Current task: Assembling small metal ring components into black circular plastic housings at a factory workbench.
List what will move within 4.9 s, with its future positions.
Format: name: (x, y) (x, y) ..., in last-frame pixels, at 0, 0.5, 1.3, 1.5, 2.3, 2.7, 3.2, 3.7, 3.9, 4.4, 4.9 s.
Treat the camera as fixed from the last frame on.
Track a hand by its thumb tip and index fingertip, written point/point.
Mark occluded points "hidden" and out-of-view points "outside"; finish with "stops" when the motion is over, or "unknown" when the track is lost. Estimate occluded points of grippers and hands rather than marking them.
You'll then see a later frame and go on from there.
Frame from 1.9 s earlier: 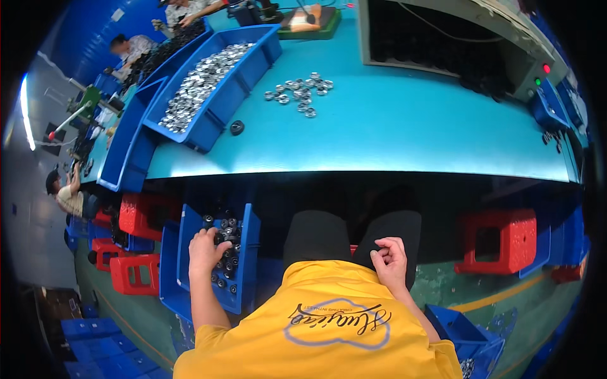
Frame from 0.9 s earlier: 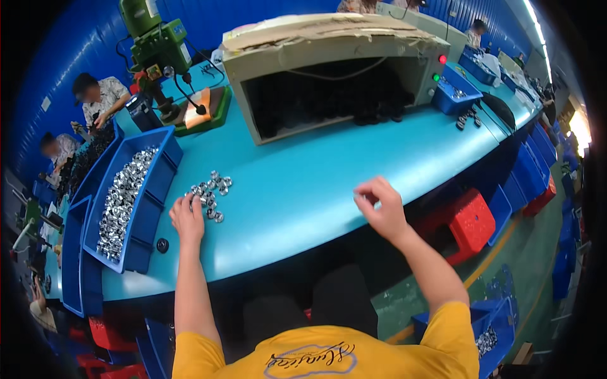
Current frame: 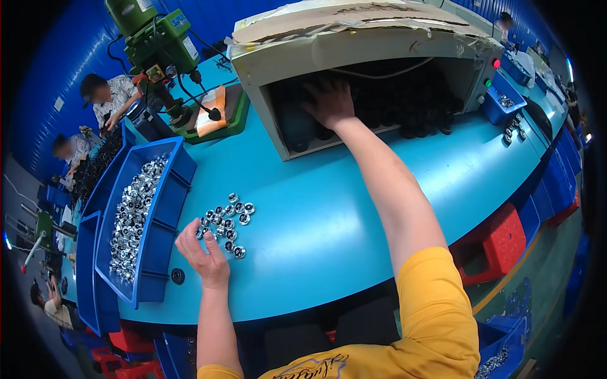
black rubber ring: hidden hidden hidden hidden hidden hidden hidden hidden (344, 151) (335, 163) (344, 161)
black rubber ring: hidden hidden hidden (327, 172) (324, 184) (327, 179) (320, 164) (318, 173) stops
left hand: (205, 234)/(197, 223) (214, 234)/(204, 221) (215, 236)/(207, 222) (217, 233)/(209, 219) (218, 236)/(212, 222) (225, 234)/(222, 222) (227, 232)/(224, 219) (218, 233)/(214, 219) stops
right hand: (308, 102)/(308, 83) (294, 95)/(296, 80) (267, 84)/(262, 70) (272, 75)/(268, 59) (329, 144)/(326, 121) (329, 174)/(331, 152) (336, 169)/(334, 154) (319, 113)/(324, 100) (337, 154)/(340, 144) (327, 176)/(329, 152) (341, 173)/(343, 153)

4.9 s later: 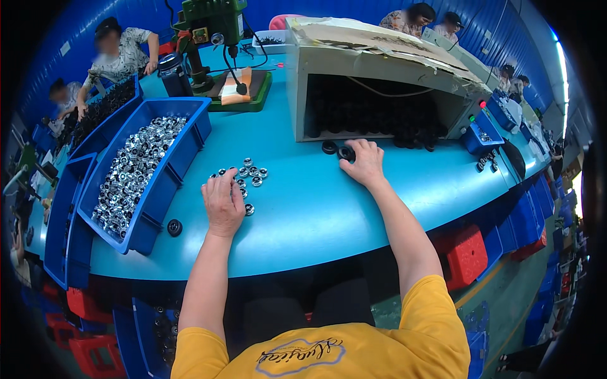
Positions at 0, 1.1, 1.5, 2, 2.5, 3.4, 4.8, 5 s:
black rubber ring: (347, 153) (277, 161) (283, 161) (270, 165) (277, 166) (237, 156) (270, 169) (272, 168)
left hand: (232, 185)/(235, 172) (273, 166)/(273, 161) (275, 170)/(277, 164) (268, 171)/(268, 174) (277, 177)/(275, 176) (228, 156)/(238, 153) (261, 164)/(271, 161) (273, 171)/(278, 161)
right hand: (343, 161)/(348, 146) (277, 172)/(279, 165) (285, 174)/(286, 167) (273, 173)/(275, 175) (281, 170)/(278, 171) (276, 175)/(274, 163) (277, 179)/(278, 164) (277, 178)/(280, 166)

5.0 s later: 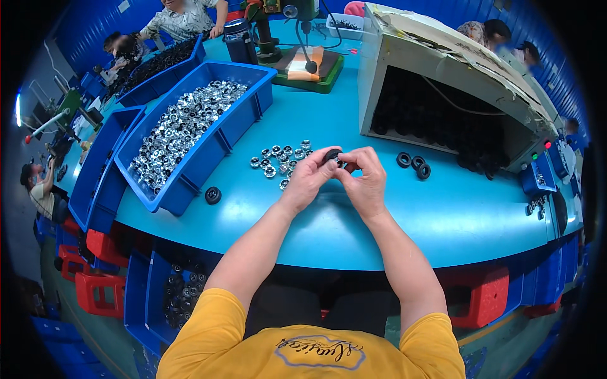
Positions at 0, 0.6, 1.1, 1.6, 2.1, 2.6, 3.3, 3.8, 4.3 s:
black rubber ring: (332, 158) (324, 159) (330, 160) (319, 160) (323, 156) (325, 159) (329, 161) (340, 167) (337, 166)
left hand: (334, 162)/(340, 151) (328, 159)/(331, 152) (328, 160)/(333, 150) (318, 157)/(322, 153) (320, 155)/(326, 150) (325, 159)/(329, 153) (335, 169)/(332, 147) (342, 177)/(344, 153) (342, 178)/(341, 153)
right hand: (335, 169)/(341, 158) (331, 173)/(331, 155) (333, 164)/(336, 157) (329, 168)/(327, 160) (331, 164)/(331, 158) (335, 165)/(333, 160) (334, 162)/(334, 156) (342, 165)/(338, 160) (340, 165)/(336, 161)

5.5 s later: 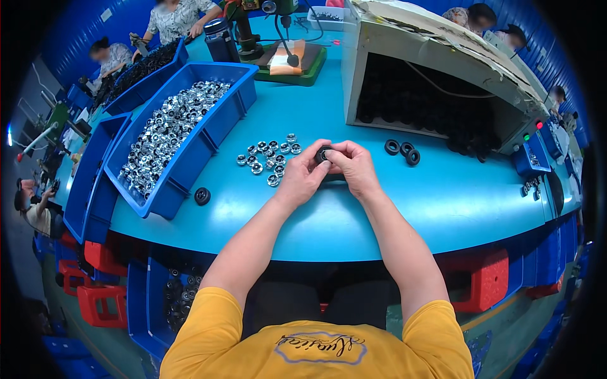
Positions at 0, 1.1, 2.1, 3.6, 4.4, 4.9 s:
left hand: (329, 167)/(328, 147) (319, 161)/(321, 144) (322, 163)/(318, 142) (327, 165)/(325, 143) (336, 173)/(329, 150) (323, 167)/(316, 150)
right hand: (328, 152)/(326, 149) (325, 159)/(319, 149) (322, 149)/(319, 152) (333, 147)/(327, 149) (336, 144)/(318, 155) (381, 129)/(379, 127)

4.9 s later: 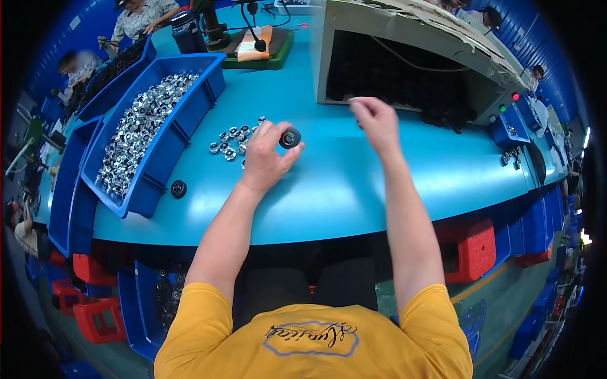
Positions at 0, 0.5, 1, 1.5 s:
black rubber ring: (289, 138) (201, 200) (209, 196) (209, 196)
shiny metal hub: (289, 138) (201, 200) (209, 196) (209, 196)
black rubber ring: (389, 133) (392, 134) (353, 153) (342, 145)
left hand: (296, 146)/(288, 130) (213, 205)/(202, 184) (251, 205)/(253, 193) (344, 155)/(341, 140)
right hand: (353, 105)/(350, 103) (387, 138)/(393, 133) (354, 166)/(357, 159) (349, 145)/(340, 152)

